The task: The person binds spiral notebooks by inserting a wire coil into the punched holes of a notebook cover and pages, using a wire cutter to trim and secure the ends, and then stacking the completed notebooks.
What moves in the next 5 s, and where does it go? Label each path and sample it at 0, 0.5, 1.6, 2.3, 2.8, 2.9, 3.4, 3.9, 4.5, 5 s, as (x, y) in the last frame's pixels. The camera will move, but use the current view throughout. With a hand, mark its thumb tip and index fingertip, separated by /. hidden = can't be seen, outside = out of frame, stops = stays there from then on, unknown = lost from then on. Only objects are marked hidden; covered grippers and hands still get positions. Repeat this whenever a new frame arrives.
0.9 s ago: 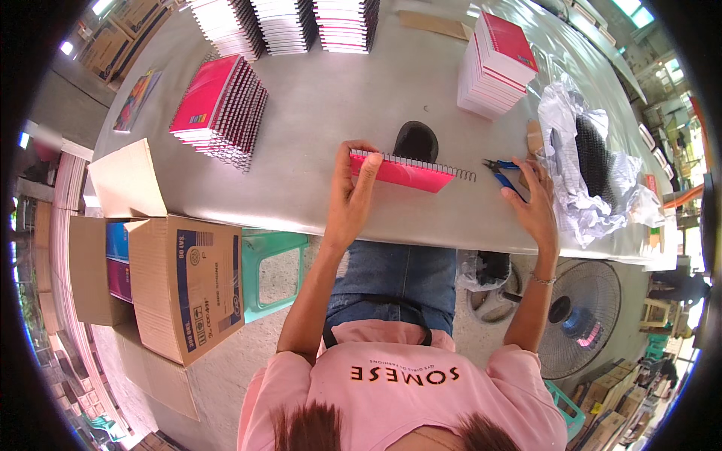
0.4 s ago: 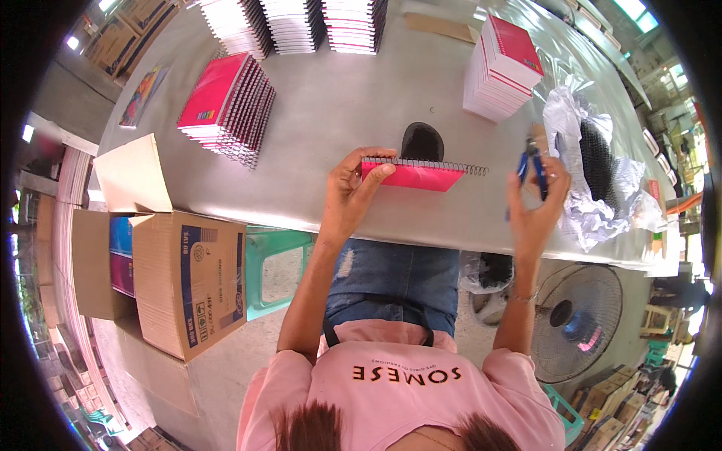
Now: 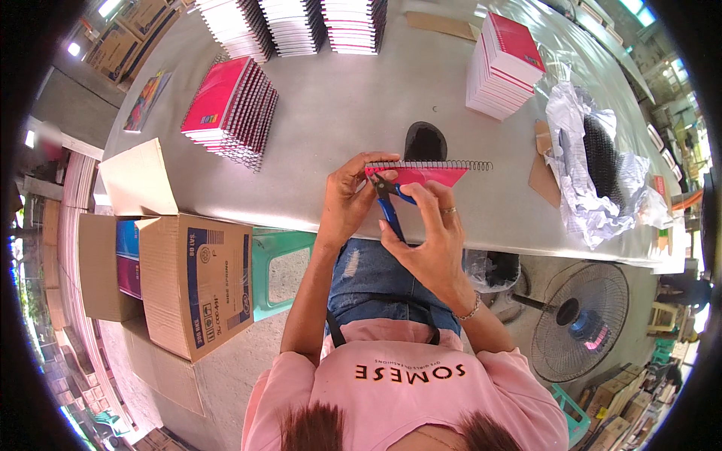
pink spiral-bound notebook: (417, 175) (418, 175) (196, 72) (200, 97) (216, 94) (215, 96) (219, 89) stops
blue-handled wire cutter: (387, 197) (386, 202) (518, 169) stops
pink unbound notebook: (516, 42) (516, 42) (516, 42) (516, 42) (516, 42) (516, 42) (516, 42) (523, 37) (532, 34) (461, 117)
left hand: (389, 177)/(394, 160) (390, 176)/(393, 162) (162, 82)/(162, 74) (238, 46)/(258, 47) (238, 63)/(240, 51) (236, 68)/(240, 53) (236, 59)/(233, 40) (438, 71)/(445, 31) (500, 93)/(497, 55) (423, 104)/(426, 97)
right hand: (389, 223)/(407, 187) (382, 226)/(404, 197) (514, 172)/(515, 164) (542, 164)/(540, 159) (538, 147)/(538, 143) (541, 138)/(540, 134) (543, 62)/(544, 69) (537, 53)/(533, 60) (543, 56)/(548, 58) (611, 152)/(623, 151)

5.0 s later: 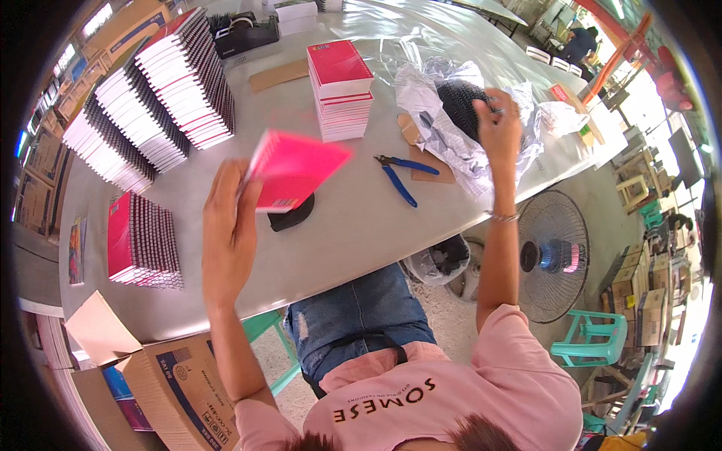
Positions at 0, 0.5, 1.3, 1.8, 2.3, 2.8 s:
pink unbound notebook: (293, 171) (272, 259) stops
black wire coil: hidden hidden hidden (514, 119) (351, 225) (346, 222)
left hand: (255, 182)/(257, 173) (264, 273)/(269, 253) (316, 247)/(288, 245) (310, 249)/(285, 250) (310, 250)/(286, 246) (314, 248)/(288, 244)
right hand: (475, 100)/(487, 91) (461, 132)/(472, 132) (470, 131)/(474, 130) (509, 112)/(498, 108) (332, 237)/(334, 218) (321, 240)/(320, 226)

